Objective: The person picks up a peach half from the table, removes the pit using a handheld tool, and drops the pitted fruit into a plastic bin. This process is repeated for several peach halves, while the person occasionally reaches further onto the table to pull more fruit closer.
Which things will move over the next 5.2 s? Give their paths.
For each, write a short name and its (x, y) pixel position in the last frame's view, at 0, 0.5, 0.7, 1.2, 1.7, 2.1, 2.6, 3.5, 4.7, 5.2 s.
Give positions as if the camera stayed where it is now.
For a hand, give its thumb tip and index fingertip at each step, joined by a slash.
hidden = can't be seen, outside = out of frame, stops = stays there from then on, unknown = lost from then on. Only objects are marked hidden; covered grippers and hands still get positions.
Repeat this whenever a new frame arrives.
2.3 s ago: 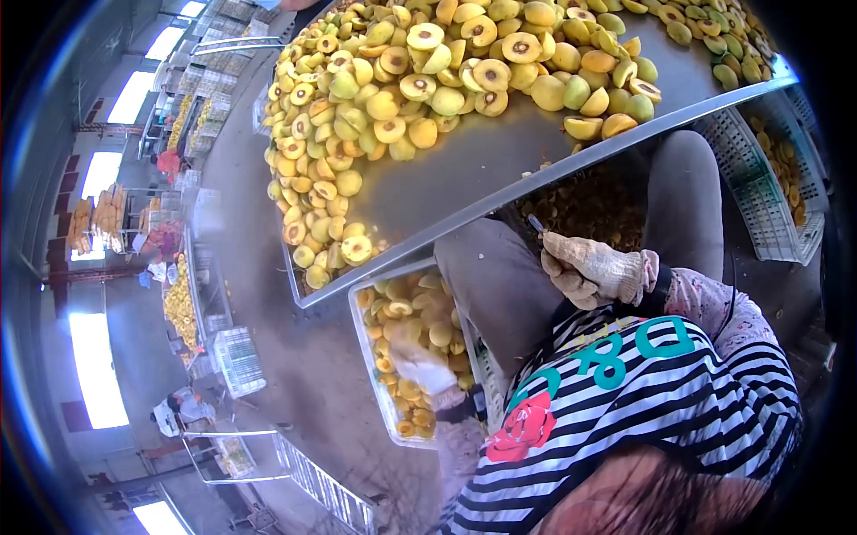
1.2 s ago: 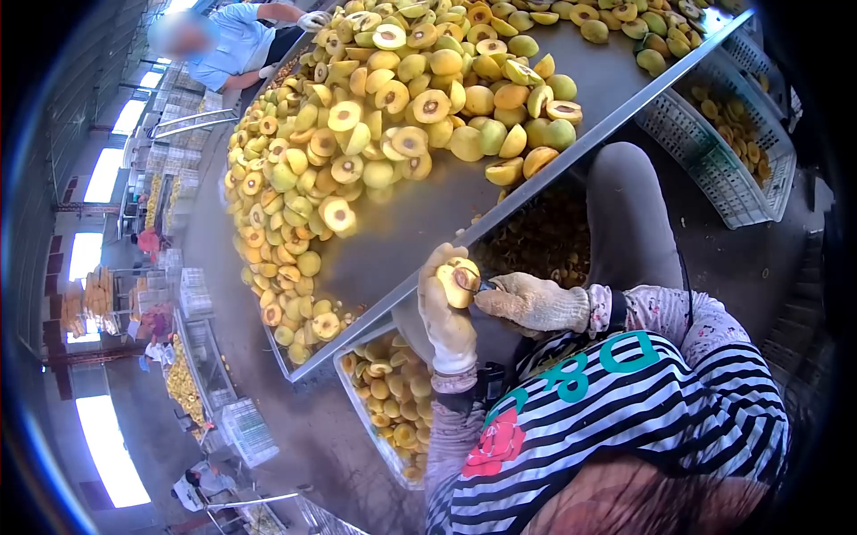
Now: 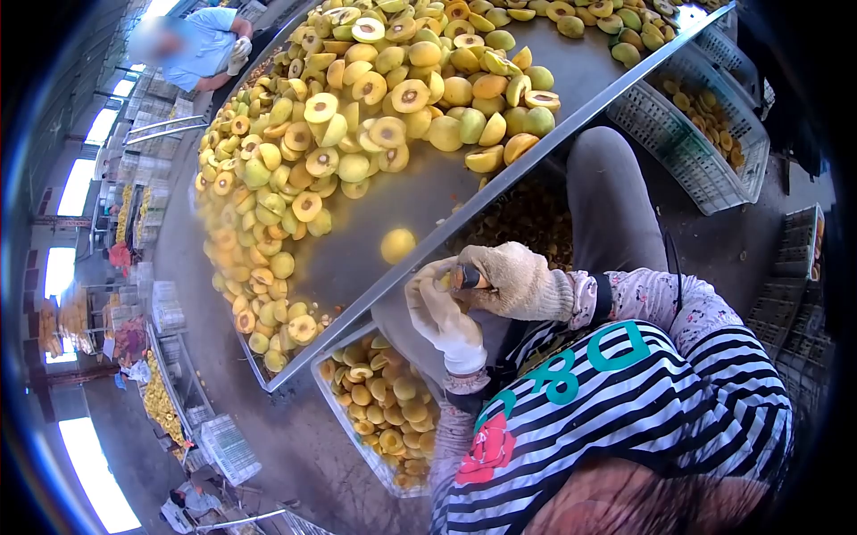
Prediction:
metal loop pitting tool: (467, 277) (458, 291) (459, 298) (461, 295) (464, 311) (457, 315) (467, 307) (459, 260) (465, 292) (457, 302)
yellow peach half: (446, 282) (434, 286) (434, 291) (433, 289) (440, 297) (442, 299) (453, 290) (417, 308) hidden hidden
golden peach half: (398, 246) (398, 246) (398, 246) (398, 246) (398, 246) (398, 246) (398, 246) (398, 246) (428, 290) (429, 297)
left hand: (437, 283)/(441, 267) (390, 283)/(418, 266) (396, 287)/(423, 274) (380, 276)/(398, 250) (418, 264)/(438, 252) (437, 261)/(457, 257) (435, 261)/(450, 245) (386, 289)/(396, 271) (385, 275)/(399, 264) (397, 291)/(421, 272)
right hand: (460, 303)/(454, 274) (453, 309)/(450, 302) (452, 320)/(448, 314) (460, 313)/(466, 331) (455, 332)/(463, 337) (457, 330)/(485, 346) (460, 321)/(488, 330) (471, 259)/(486, 298) (463, 310)/(486, 323) (448, 324)/(449, 310)

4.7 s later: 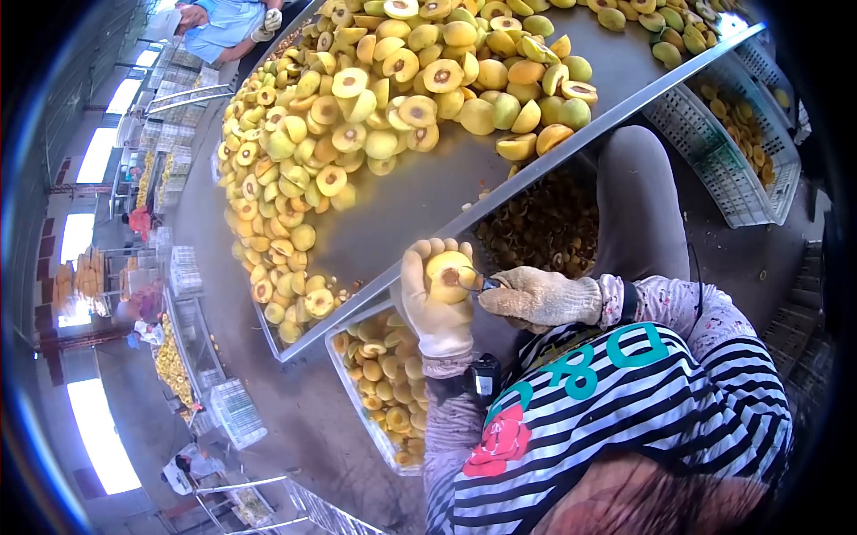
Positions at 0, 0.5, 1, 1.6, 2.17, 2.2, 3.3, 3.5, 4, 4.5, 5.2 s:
metal loop pitting tool: (486, 284) (477, 292) (480, 290) (472, 316) (471, 275) (472, 275) (498, 227) (489, 250) (476, 282) (477, 286) (479, 295)
golden peach half: (449, 277) (451, 284) (449, 280) (461, 298) hidden hidden hidden hidden hidden hidden hidden
yellow peach half: hidden hidden hidden hidden hidden hidden (455, 218) (448, 244) (449, 274) (451, 274) (452, 285)
left hand: (407, 259)/(422, 249) (418, 277)/(444, 259) (405, 273)/(419, 233) (439, 273)/(472, 284) (390, 388)/(378, 390) (395, 395)/(381, 399) (428, 194)/(441, 192) (399, 229)/(427, 220) (413, 250)/(434, 242) (429, 244)/(444, 241) (452, 262)/(465, 240)
right hand: (482, 302)/(504, 316) (466, 314)/(468, 298) (473, 310)/(487, 311) (476, 318)/(509, 340) (479, 293)/(500, 316) (480, 292)/(500, 314) (497, 246)/(510, 262) (483, 268)/(487, 273) (462, 302)/(471, 301) (471, 301)/(486, 312) (466, 314)/(476, 308)

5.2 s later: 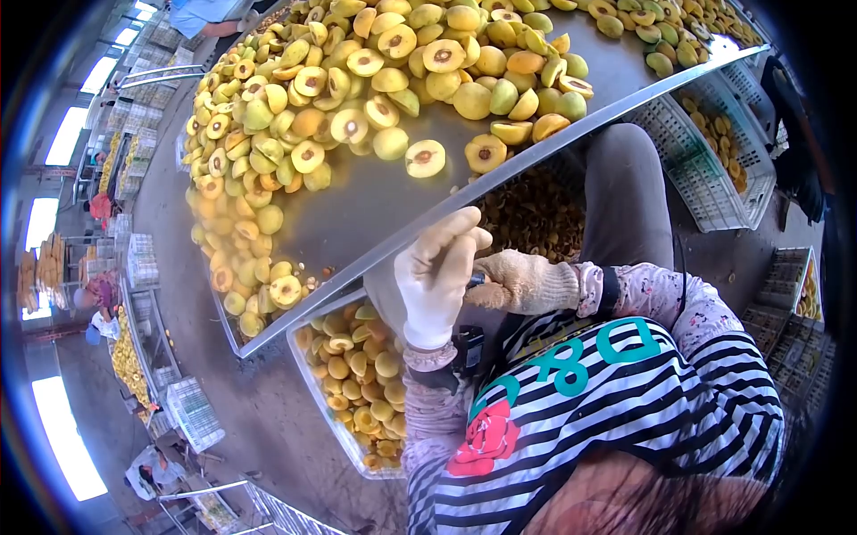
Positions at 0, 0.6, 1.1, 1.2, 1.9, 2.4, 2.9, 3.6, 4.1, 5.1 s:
metal loop pitting tool: (475, 280) (460, 295) (472, 286) (498, 308) (453, 259) (482, 252) (517, 206) (473, 278) (484, 272) (477, 282)
yellow peach half: (453, 265) (454, 274) (457, 255) (435, 268) (367, 375) hidden hidden hidden hidden hidden
pale yellow peach half: (424, 158) (424, 158) (424, 158) (424, 158) (424, 158) (424, 158) (469, 190) (462, 236) (457, 269) (460, 271)
left hand: (456, 238)/(471, 215) (454, 242)/(486, 230) (437, 233)/(448, 213) (426, 250)/(442, 235) (350, 369)/(356, 354) (318, 297)/(308, 286) (463, 168)/(465, 155) (451, 229)/(473, 240) (406, 241)/(454, 238) (454, 249)/(463, 231)
right hand: (464, 299)/(469, 295) (460, 307)/(487, 326) (484, 268)/(511, 308) (501, 285)/(526, 329) (460, 293)/(472, 290) (478, 266)/(483, 273) (513, 223)/(507, 236) (485, 280)/(461, 255) (481, 293)/(482, 281) (472, 305)/(470, 299)

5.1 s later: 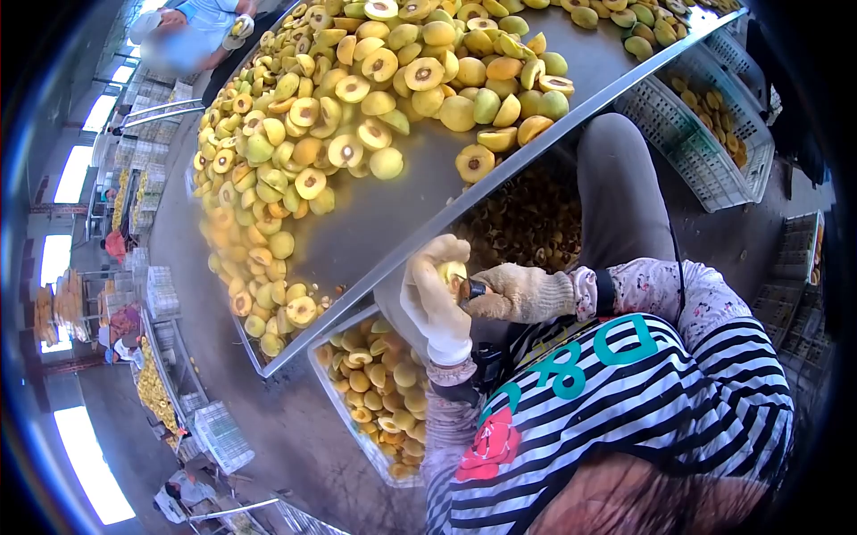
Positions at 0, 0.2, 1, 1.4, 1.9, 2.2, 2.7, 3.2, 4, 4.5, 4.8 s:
metal loop pitting tool: (474, 288) (479, 287) (492, 291) (472, 279) (530, 194) (532, 186) (499, 201) (479, 251) (462, 261) (498, 259) (459, 303)
orange-yellow peach half: (474, 163) (474, 163) (474, 163) (474, 163) (474, 163) (463, 166) (462, 241) (456, 255) (447, 279) (435, 292) (430, 298)
left hand: (441, 258)/(451, 241) (414, 255)/(437, 221) (406, 248)/(428, 241) (382, 417)/(374, 422) (467, 165)/(445, 145) (470, 159)/(450, 149) (452, 244)/(445, 212) (464, 259)/(463, 237) (433, 277)/(441, 257) (405, 280)/(428, 262) (388, 290)/(415, 269)
right hand: (469, 310)/(470, 304) (473, 309)/(484, 308) (498, 269)/(529, 316) (472, 299)/(484, 301) (527, 215)/(521, 208) (526, 200)/(519, 202) (494, 221)/(499, 236) (481, 271)/(489, 259) (453, 291)/(461, 292) (494, 283)/(498, 267) (462, 323)/(461, 309)

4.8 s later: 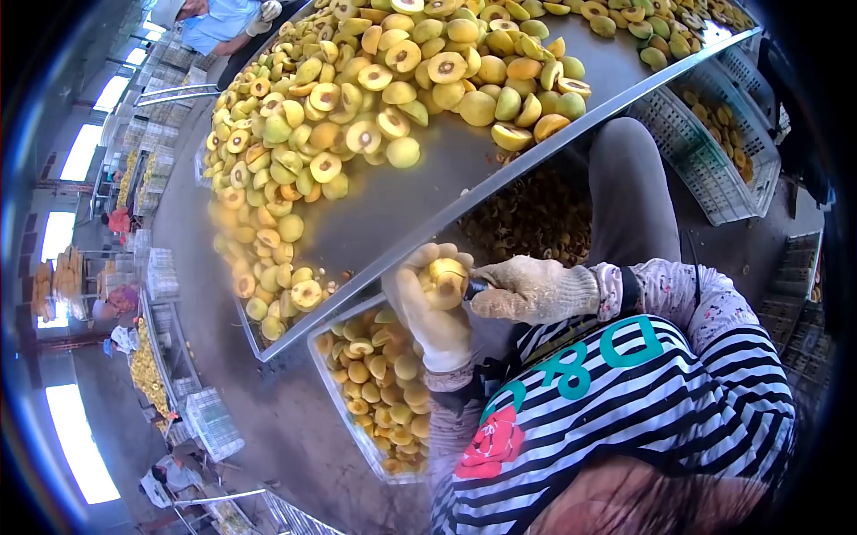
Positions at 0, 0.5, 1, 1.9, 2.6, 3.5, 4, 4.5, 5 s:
metal loop pitting tool: (473, 288) (467, 282) (482, 283) (480, 286) (475, 242) (501, 211) (486, 258) (487, 264) (489, 273)
orange-yellow peach half: (443, 282) (440, 268) (465, 267) (463, 263) hidden hidden hidden hidden hidden
greenish-yellow peach half: (403, 152) (403, 152) (403, 152) (403, 152) (403, 152) (454, 218) (468, 241) (473, 247) (472, 261)
left hand: (403, 270)/(431, 252) (395, 270)/(416, 233) (436, 243)/(455, 210) (442, 234)/(471, 202) (368, 417)/(358, 424) (420, 201)/(435, 181) (449, 219)/(463, 214) (452, 227)/(456, 201) (447, 232)/(462, 214)
right hand: (476, 306)/(473, 295) (466, 305)/(466, 305) (478, 301)/(480, 299) (493, 272)/(516, 311) (484, 256)/(500, 277) (509, 228)/(522, 249) (479, 278)/(475, 281) (481, 288)/(478, 285) (488, 293)/(505, 314)

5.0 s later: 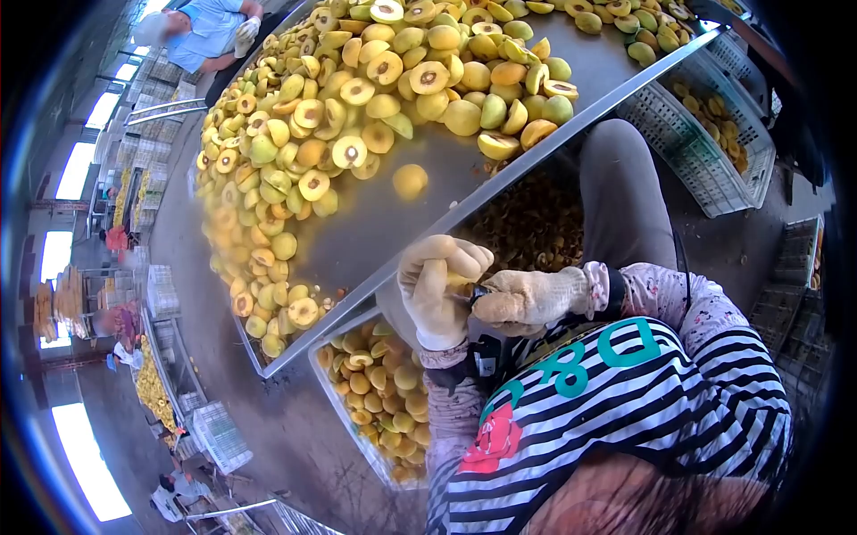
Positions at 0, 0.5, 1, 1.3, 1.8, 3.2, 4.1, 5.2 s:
metal loop pitting tool: (478, 292) (469, 308) (470, 252) (474, 239) (513, 217) (474, 260) (466, 303) (491, 390)
orange peach half: (410, 182) (410, 182) (410, 182) (410, 182) (427, 194) (405, 298) (441, 300) (469, 307)
left hand: (431, 256)/(446, 237) (454, 272)/(475, 271) (351, 386)/(348, 382) (337, 374)/(331, 375) (433, 187)/(426, 166) (372, 288)/(376, 266) (418, 289)/(429, 272) (438, 296)/(450, 283)
right hand: (477, 313)/(496, 330) (476, 315)/(503, 337) (479, 259)/(499, 293) (480, 257)/(501, 279) (512, 229)/(530, 253) (486, 267)/(507, 301) (459, 333)/(448, 305) (503, 400)/(490, 400)

